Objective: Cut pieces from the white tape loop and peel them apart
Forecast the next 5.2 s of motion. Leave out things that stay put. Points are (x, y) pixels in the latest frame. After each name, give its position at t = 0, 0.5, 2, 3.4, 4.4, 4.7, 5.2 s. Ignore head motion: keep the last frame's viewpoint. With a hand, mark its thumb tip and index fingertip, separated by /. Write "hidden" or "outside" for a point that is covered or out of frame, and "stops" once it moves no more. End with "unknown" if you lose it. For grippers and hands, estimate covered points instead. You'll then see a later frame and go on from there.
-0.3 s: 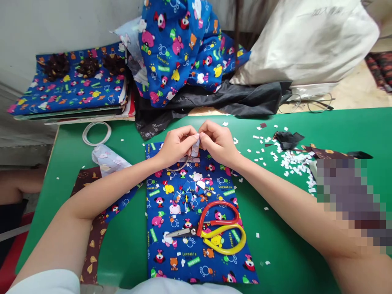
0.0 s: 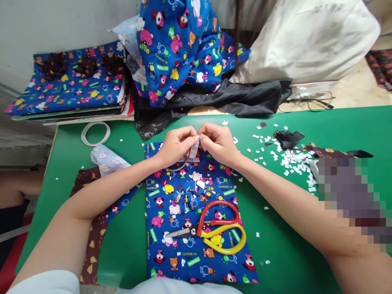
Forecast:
left hand: (205, 135)/(192, 144) (203, 133)/(190, 143) (202, 136)/(191, 145) (198, 133)/(188, 143) stops

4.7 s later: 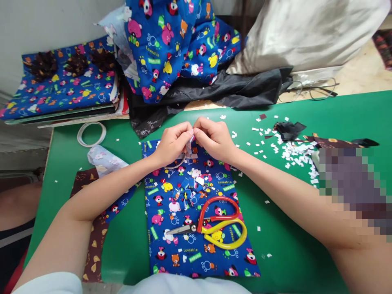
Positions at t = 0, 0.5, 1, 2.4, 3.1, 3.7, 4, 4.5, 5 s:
left hand: (194, 129)/(185, 140) (196, 130)/(186, 140) (196, 130)/(186, 141) (199, 129)/(187, 142) (201, 128)/(187, 142) stops

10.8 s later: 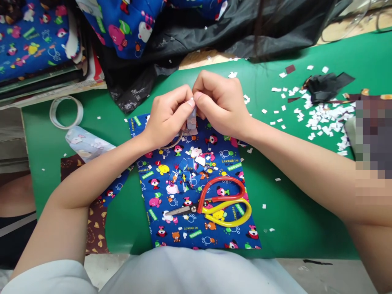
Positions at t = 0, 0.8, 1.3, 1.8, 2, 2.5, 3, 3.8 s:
left hand: (197, 95)/(185, 115) (201, 95)/(185, 115) (201, 95)/(186, 115) (199, 96)/(186, 112) (200, 95)/(186, 113) (203, 91)/(185, 113) (210, 94)/(183, 112) (205, 94)/(185, 111)

